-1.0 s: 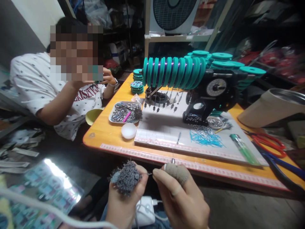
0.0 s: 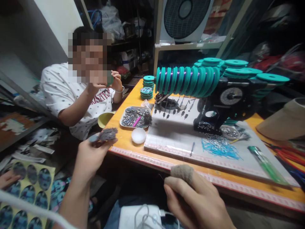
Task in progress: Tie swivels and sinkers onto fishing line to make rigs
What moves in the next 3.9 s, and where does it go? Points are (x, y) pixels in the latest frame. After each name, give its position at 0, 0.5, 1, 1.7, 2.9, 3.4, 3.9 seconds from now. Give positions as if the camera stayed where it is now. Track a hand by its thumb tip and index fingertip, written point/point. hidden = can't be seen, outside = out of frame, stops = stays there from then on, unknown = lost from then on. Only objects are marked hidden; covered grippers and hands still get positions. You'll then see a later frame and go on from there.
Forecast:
large bundle of dark grey rig beads: (108, 134) (123, 137) stops
small bundle of blue-grey rig beads: (94, 138) (107, 134) (153, 173) (154, 174) (150, 179) (145, 189) (127, 181)
left hand: (118, 139)/(115, 138) (107, 135)/(110, 136) (158, 174)/(159, 182) (168, 175)/(159, 181) (163, 179)/(159, 182) (150, 184)/(152, 190) (132, 174)/(134, 172)
right hand: (168, 186)/(164, 188) (162, 178)/(155, 177) (164, 173)/(157, 170) (180, 175)/(177, 177) (175, 189)/(167, 173) (163, 202)/(169, 228) (157, 193)/(140, 187)

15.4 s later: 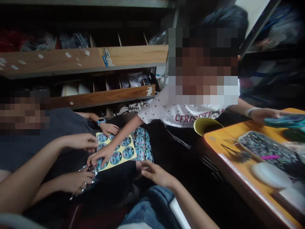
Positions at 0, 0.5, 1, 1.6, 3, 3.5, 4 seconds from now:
yellow sheet of round stickers: (117, 149) (117, 149) (132, 146) (167, 138) outside hidden hidden
left hand: (101, 147)/(100, 148) (102, 161)/(103, 157) (105, 160)/(106, 157) (140, 134)/(144, 125) (240, 118)/(223, 111) (247, 130)/(224, 118) (238, 139)/(224, 133)
right hand: (141, 170)/(139, 164) (136, 151)/(138, 148) unknown

